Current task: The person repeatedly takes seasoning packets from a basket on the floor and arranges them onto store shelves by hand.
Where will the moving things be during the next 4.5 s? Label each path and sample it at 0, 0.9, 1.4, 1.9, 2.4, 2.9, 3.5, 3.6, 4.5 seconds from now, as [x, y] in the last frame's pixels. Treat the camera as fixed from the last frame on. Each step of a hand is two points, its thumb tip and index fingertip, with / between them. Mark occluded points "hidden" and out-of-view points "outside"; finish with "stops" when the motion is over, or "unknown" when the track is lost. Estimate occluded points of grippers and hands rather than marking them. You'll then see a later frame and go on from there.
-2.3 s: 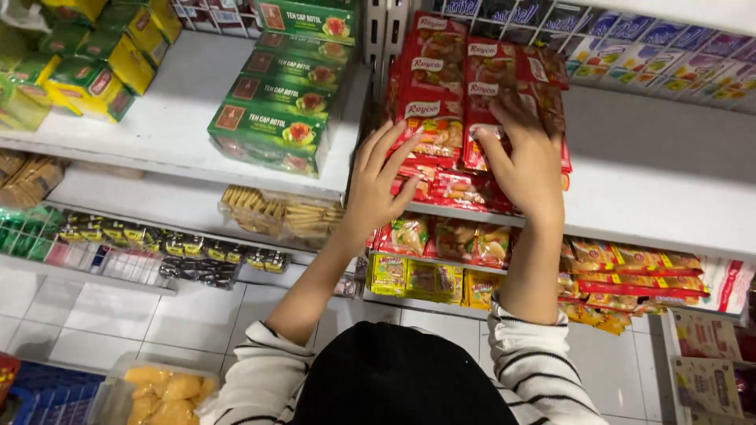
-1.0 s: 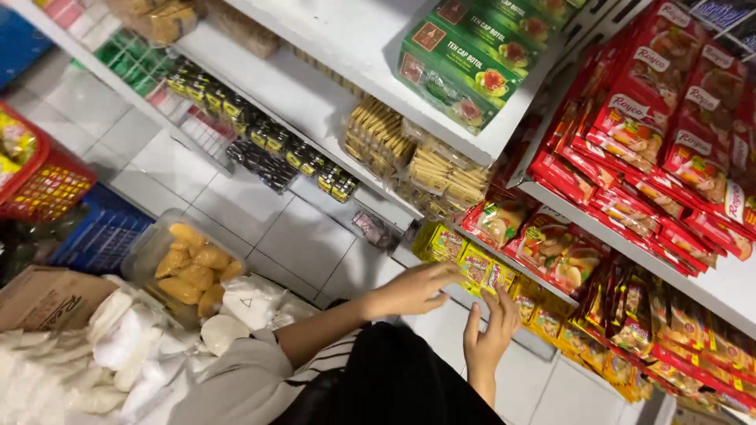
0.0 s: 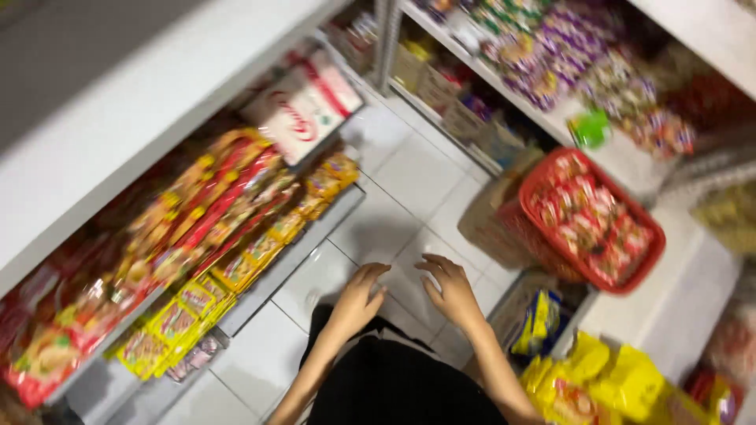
red Royco seasoning sachet strip: hidden [632, 174] [632, 174] [620, 177] [615, 185] [654, 170] [755, 139] [699, 157] [593, 179]
left hand: [385, 286]/[387, 265] [532, 178]/[542, 176] [544, 205]/[543, 202] [547, 207]/[539, 206] [559, 200]/[539, 207] [589, 163]/[591, 186] [656, 140]/[670, 172] [639, 150]/[648, 181] [568, 135]/[593, 153]
right hand: [424, 281]/[418, 266] [549, 209]/[556, 199] [550, 218]/[560, 210] [554, 211]/[566, 214] [559, 215]/[554, 223] [603, 208]/[602, 203] [676, 208]/[704, 197] [692, 212]/[732, 204] [522, 229]/[537, 225]

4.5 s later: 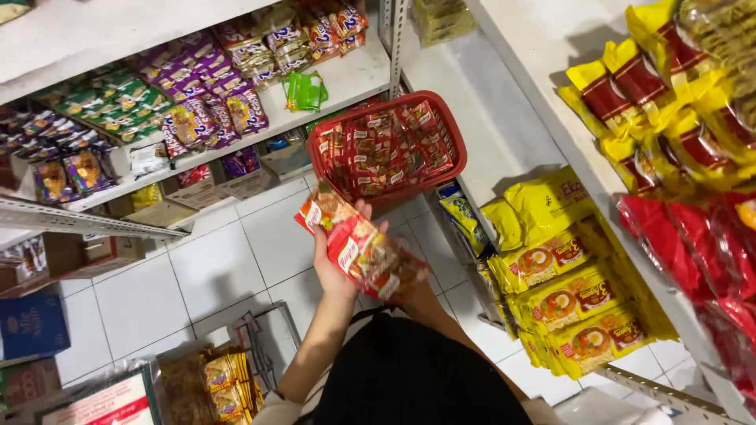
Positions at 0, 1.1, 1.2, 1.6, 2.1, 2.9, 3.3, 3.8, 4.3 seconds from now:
red Royco seasoning sachet strip: [360, 248] outside outside outside outside hidden outside hidden hidden
left hand: [312, 226]/[344, 201] outside/[333, 421] outside outside outside outside outside outside outside
right hand: [389, 279]/[396, 249] [415, 377]/[400, 365] [411, 386]/[395, 376] outside outside outside outside outside outside/[449, 412]

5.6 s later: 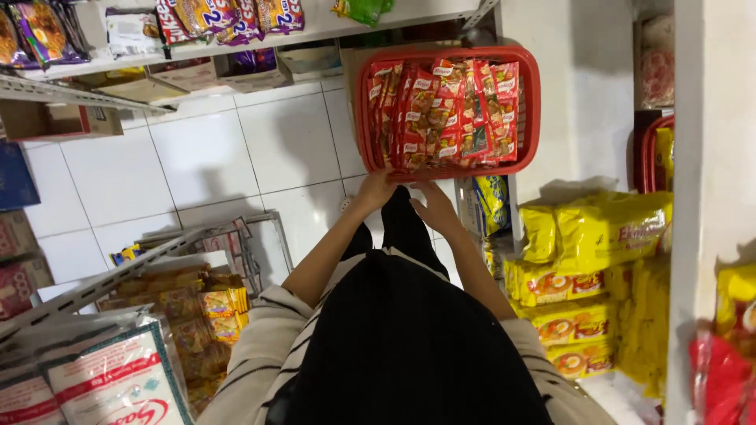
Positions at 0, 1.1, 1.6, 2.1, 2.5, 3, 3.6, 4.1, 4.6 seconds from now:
red Royco seasoning sachet strip: [416, 118] [408, 122] [413, 197] [394, 279] [400, 302] outside outside outside outside
left hand: [396, 183]/[392, 170] [397, 163]/[390, 158] [414, 217]/[416, 198] [363, 265]/[389, 240] [381, 308]/[409, 277] outside/[356, 406] outside outside outside
right hand: [411, 204]/[412, 187] [411, 157]/[413, 155] [421, 184]/[408, 186] [420, 285]/[416, 241] [403, 327]/[398, 303] [436, 376]/[406, 344] outside/[386, 420] outside outside

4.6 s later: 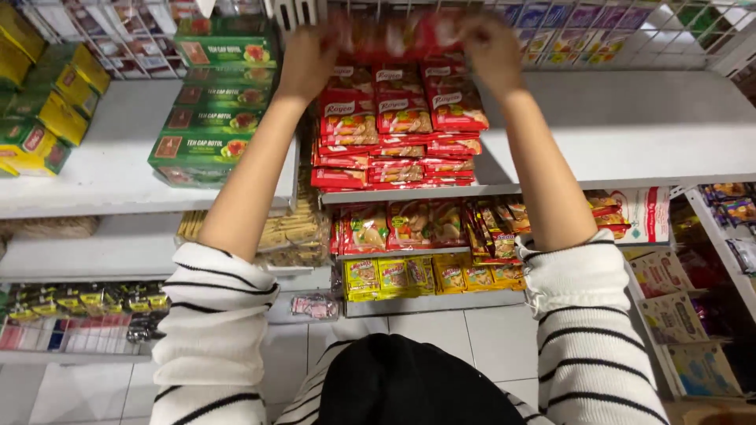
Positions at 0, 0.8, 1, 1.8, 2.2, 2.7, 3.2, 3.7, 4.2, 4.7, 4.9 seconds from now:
red Royco seasoning sachet strip: hidden hidden hidden hidden outside outside outside outside outside outside [705, 364]
left hand: [338, 44]/[339, 30] [594, 363]/[612, 350] outside outside outside outside outside outside outside outside [706, 357]/[746, 363]
right hand: [469, 33]/[468, 30] [676, 375]/[675, 362] outside outside outside outside outside outside outside outside outside/[748, 406]

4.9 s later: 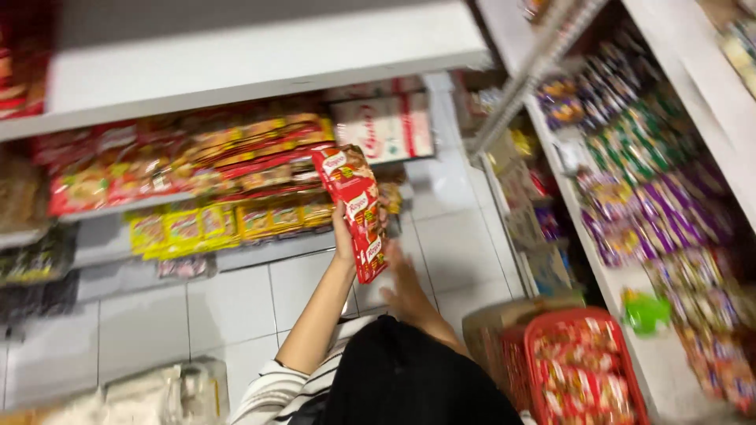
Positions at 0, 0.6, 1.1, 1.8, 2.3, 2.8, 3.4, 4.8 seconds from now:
red Royco seasoning sachet strip: [353, 210] [238, 236] [118, 154] outside outside outside outside hidden
left hand: [338, 200]/[380, 202] [213, 249]/[237, 215] [65, 200]/[55, 183] outside outside outside outside [392, 272]/[406, 270]
right hand: [383, 284]/[395, 245] [292, 245]/[289, 241] [114, 102]/[114, 63] outside outside outside [43, 114]/[89, 101] [417, 306]/[426, 299]

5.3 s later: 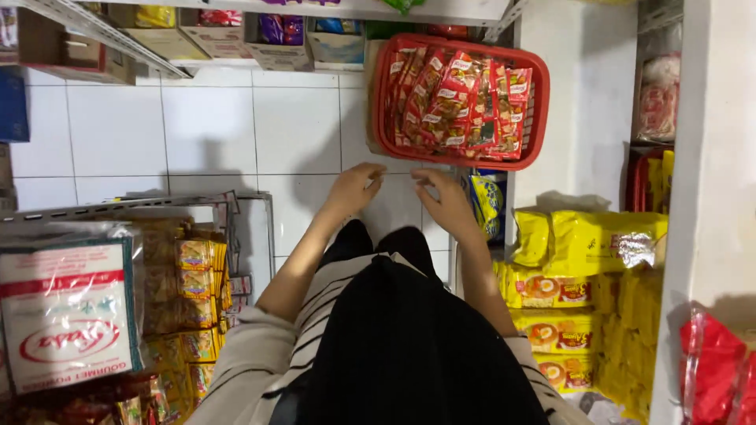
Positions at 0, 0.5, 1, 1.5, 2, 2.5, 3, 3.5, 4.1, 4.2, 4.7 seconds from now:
red Royco seasoning sachet strip: [449, 100] [449, 100] [433, 82] [459, 83] [399, 114] [346, 286] [324, 340] [284, 407] outside outside outside
left hand: [380, 183]/[383, 169] [401, 137]/[401, 127] [399, 147]/[394, 137] [442, 108]/[435, 58] [385, 156]/[416, 116] [316, 297]/[345, 237] [310, 384]/[301, 344] outside outside outside outside
right hand: [417, 191]/[415, 175] [406, 129]/[410, 110] [420, 102]/[425, 84] [489, 65]/[479, 34] [371, 191]/[369, 133] [429, 241]/[411, 200] [392, 307]/[370, 287] [326, 368]/[306, 348] outside outside outside

